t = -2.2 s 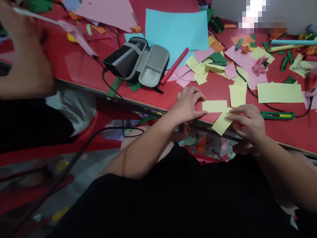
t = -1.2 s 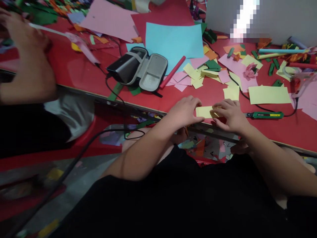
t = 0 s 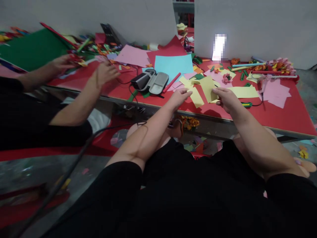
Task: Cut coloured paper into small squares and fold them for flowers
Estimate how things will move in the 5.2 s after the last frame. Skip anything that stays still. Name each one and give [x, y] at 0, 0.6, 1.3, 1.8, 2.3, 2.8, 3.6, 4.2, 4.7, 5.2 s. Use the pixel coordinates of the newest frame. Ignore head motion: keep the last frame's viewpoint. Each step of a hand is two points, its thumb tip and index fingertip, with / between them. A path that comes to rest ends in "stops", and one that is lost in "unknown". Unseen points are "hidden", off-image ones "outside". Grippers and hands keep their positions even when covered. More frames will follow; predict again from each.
yellow paper strip: [196, 97] [205, 94] [206, 98] [216, 100] [218, 98] [220, 93] [227, 91] [222, 86] [223, 86] [217, 89]
yellow paper strip: [209, 89] [221, 87] [190, 99] stops
left hand: [196, 92]/[192, 94] [203, 85]/[194, 90] [205, 89]/[199, 92] [217, 83]/[211, 92] [219, 90]/[217, 93] [221, 88]/[214, 88] [220, 87]/[217, 91] [220, 83]/[215, 89] [222, 82]/[213, 87] [224, 89]/[219, 88]
right hand: [208, 91]/[212, 94] [219, 90]/[222, 92] [212, 98]/[212, 95] [214, 89]/[220, 91] [218, 93]/[219, 89] [215, 94]/[220, 90] [221, 91]/[225, 88] [225, 87]/[228, 88] [228, 83]/[232, 86] [225, 87]/[230, 88]

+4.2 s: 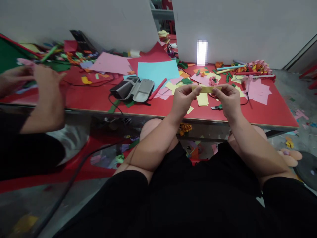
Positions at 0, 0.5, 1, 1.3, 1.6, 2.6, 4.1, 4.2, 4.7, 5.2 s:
left hand: [205, 86]/[201, 92] [206, 85]/[199, 90] [209, 92]/[204, 91] [209, 92]/[206, 95] [210, 92]/[206, 96] [208, 90]/[207, 98] [210, 92]/[207, 97] [210, 92]/[207, 97] [206, 86]/[203, 96] [205, 86]/[201, 92]
right hand: [210, 90]/[213, 91] [212, 86]/[217, 88] [210, 90]/[215, 90] [207, 90]/[213, 91] [204, 95]/[212, 93] [209, 92]/[214, 95] [206, 93]/[213, 96] [207, 92]/[213, 96] [210, 91]/[216, 96] [204, 96]/[207, 99]

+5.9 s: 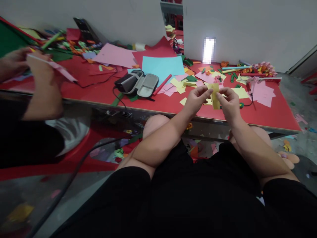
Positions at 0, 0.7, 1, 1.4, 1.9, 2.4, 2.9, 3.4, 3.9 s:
yellow paper strip: [215, 96] [216, 100] [209, 101] [212, 92] [211, 93] [225, 82] [228, 82] [244, 80] [212, 98]
yellow paper strip: [183, 101] [183, 101] [183, 101] [183, 101] [183, 101] [183, 101] [201, 105] [201, 102] hidden
left hand: [215, 87]/[212, 92] [219, 89]/[212, 97] [216, 82]/[205, 96] [209, 84]/[204, 89] [207, 88]/[206, 89] [196, 106]/[197, 96] [201, 119]/[200, 107] [203, 114]/[200, 104] unknown
right hand: [213, 92]/[217, 95] [214, 91]/[220, 93] [208, 99]/[210, 96] [215, 92]/[219, 92] [209, 94]/[217, 93] [227, 84]/[232, 84] [231, 83]/[237, 84] [243, 85]/[250, 82] [217, 99]/[220, 94]

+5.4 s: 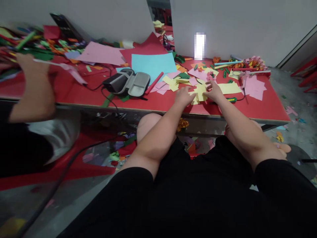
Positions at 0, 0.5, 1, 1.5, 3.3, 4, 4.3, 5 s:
bunch of yellow paper pieces: [200, 95] [197, 94] [197, 97] [199, 88] [185, 67] stops
green utility knife: [230, 100] [230, 100] [230, 100] [230, 100] [230, 100] [217, 87] [217, 91] [217, 96]
left hand: [195, 94]/[194, 89] [192, 87]/[189, 88] [197, 94]/[191, 87] [193, 88]/[194, 79] [179, 72]/[181, 73] [168, 74]/[165, 68] [175, 75]/[168, 65] [170, 64]/[170, 65]
right hand: [203, 95]/[204, 84] [194, 99]/[200, 87] [194, 101]/[196, 83] [194, 91]/[198, 77] [188, 62]/[193, 59] [224, 92]/[223, 98] [223, 95]/[221, 101] [222, 96]/[224, 101]

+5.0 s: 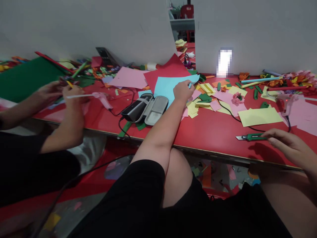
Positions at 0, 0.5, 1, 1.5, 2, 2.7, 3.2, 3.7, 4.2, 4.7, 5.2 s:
light blue paper sheet: [173, 87] [172, 88] [175, 87] [229, 110] [214, 152] [220, 153] [216, 144] [213, 140] [209, 132] [212, 132] [214, 130]
green utility knife: [255, 137] [261, 140] [261, 140] [261, 140] [261, 140] [261, 140] [261, 140] [261, 140] [261, 140] [270, 142] [281, 144]
left hand: [191, 86]/[191, 86] [188, 85]/[190, 88] [185, 78]/[185, 75] [231, 145]/[248, 147] [215, 153]/[222, 148] [212, 148]/[214, 134] [203, 150]/[210, 149] [209, 147]/[214, 131] [220, 155]/[225, 135] [217, 156]/[225, 136] [221, 155]/[225, 134]
right hand: [262, 137]/[262, 139] [257, 146]/[254, 147] [256, 150]/[253, 150] [257, 127]/[251, 128] [247, 155]/[244, 138] [232, 149]/[230, 142] [227, 159]/[225, 157] [217, 137]/[220, 133] [220, 123]/[225, 121] unknown

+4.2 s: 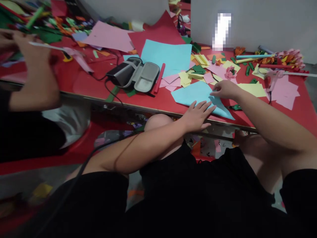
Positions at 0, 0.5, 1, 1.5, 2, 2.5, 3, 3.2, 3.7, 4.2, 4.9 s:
light blue paper sheet: [201, 99] [200, 100] [200, 97] [200, 97] [200, 96] [202, 99] [207, 104] [206, 110] [206, 119] [201, 113] [214, 107]
green utility knife: [237, 108] [247, 107] [260, 107] stops
left hand: [208, 124]/[215, 107] [206, 125]/[215, 107] [209, 125]/[215, 106] [214, 123]/[212, 106] [216, 122]/[213, 103] [210, 112]/[213, 105] [203, 116]/[211, 91] [193, 121]/[205, 116] [184, 123]/[187, 130] [178, 111]/[189, 113] [199, 109]/[202, 100]

